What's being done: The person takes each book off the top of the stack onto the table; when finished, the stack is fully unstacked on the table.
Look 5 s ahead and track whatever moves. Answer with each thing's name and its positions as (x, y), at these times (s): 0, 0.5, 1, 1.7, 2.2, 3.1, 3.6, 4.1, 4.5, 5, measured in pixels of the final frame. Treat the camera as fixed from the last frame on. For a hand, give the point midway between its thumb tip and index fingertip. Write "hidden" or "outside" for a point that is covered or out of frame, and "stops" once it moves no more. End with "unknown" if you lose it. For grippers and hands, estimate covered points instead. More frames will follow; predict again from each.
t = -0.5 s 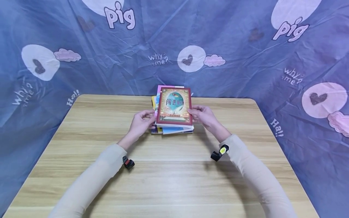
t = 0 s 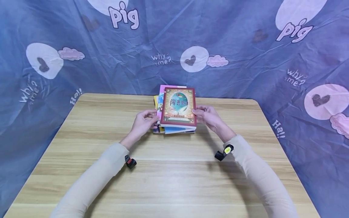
red-bordered book with teal oval: (179, 106) (183, 106) (203, 102) (211, 110) (208, 111) stops
pink book with cream stripe: (162, 102) (162, 102) (162, 102) (162, 102) (162, 102) (162, 102) (180, 104) (180, 103) (186, 106) (203, 106)
right hand: (196, 110) (201, 109) (222, 103) (228, 110) (225, 113) (210, 108) (193, 108) (194, 109) (203, 109) (220, 109)

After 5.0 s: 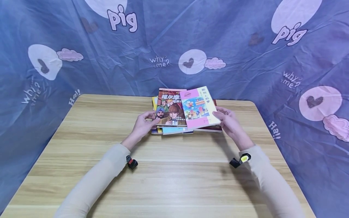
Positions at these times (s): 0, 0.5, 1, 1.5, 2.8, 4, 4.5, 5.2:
pink book with cream stripe: (200, 107) (230, 102) (236, 113) hidden (231, 115) stops
dark red Sherlock Holmes book: (171, 108) (171, 108) (171, 108) (171, 108) (171, 108) (175, 109) (194, 112) (239, 136)
right hand: (217, 111) (250, 109) (255, 117) unknown

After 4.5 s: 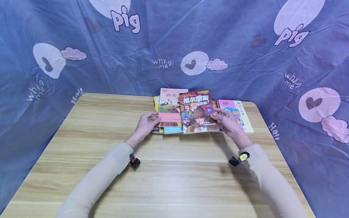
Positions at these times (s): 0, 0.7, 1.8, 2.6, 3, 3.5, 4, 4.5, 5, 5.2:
dark red Sherlock Holmes book: (198, 111) (243, 137) (252, 158) stops
salmon pink Journey to the West book: (172, 105) (172, 105) (172, 105) (172, 105) (172, 105) (178, 105) (179, 105) (189, 110) (209, 126) (215, 134)
right hand: (215, 112) (263, 141) (272, 160) (223, 126) (202, 112) (192, 105) (192, 106) (204, 109) (224, 126) (231, 136)

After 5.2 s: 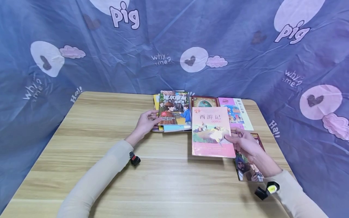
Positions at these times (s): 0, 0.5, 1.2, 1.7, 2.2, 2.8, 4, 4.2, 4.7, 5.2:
salmon pink Journey to the West book: (212, 131) (216, 153) (214, 157) stops
green and blue Sherlock Holmes book: (174, 108) (174, 108) (174, 108) (174, 108) (174, 108) (176, 109) (164, 118) (160, 126) (160, 155) (167, 168)
left hand: (163, 115) (163, 115) (163, 115) (163, 115) (163, 115) (162, 111) (150, 121) (146, 130) (145, 160) (153, 174)
right hand: (229, 134) (234, 156) (234, 160) (226, 143) (203, 119) (193, 110) stops

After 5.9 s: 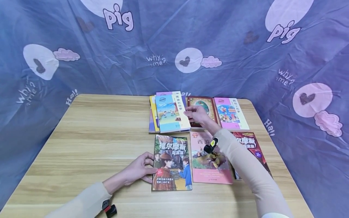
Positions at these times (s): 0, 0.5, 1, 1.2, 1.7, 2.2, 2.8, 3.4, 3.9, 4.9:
light blue book with cream stripe: (172, 111) (172, 111) (172, 111) (172, 112) (171, 114) (160, 113) (139, 106) (130, 110) stops
left hand: (159, 167) (154, 141) (163, 126) (164, 125) (161, 123) (149, 123) (127, 115) (119, 117) (122, 118) (153, 115)

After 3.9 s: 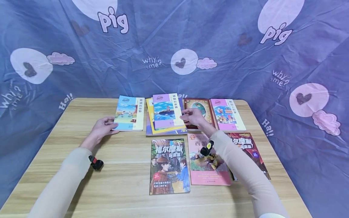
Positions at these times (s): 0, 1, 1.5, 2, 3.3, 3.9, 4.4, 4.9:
purple book with whale picture: (167, 111) (167, 111) (169, 111) (169, 111) (161, 112) (134, 108) (101, 107) (92, 114)
left hand: (118, 121) (150, 117) (159, 118) (159, 119) (150, 118) (121, 118) (86, 117) (79, 120)

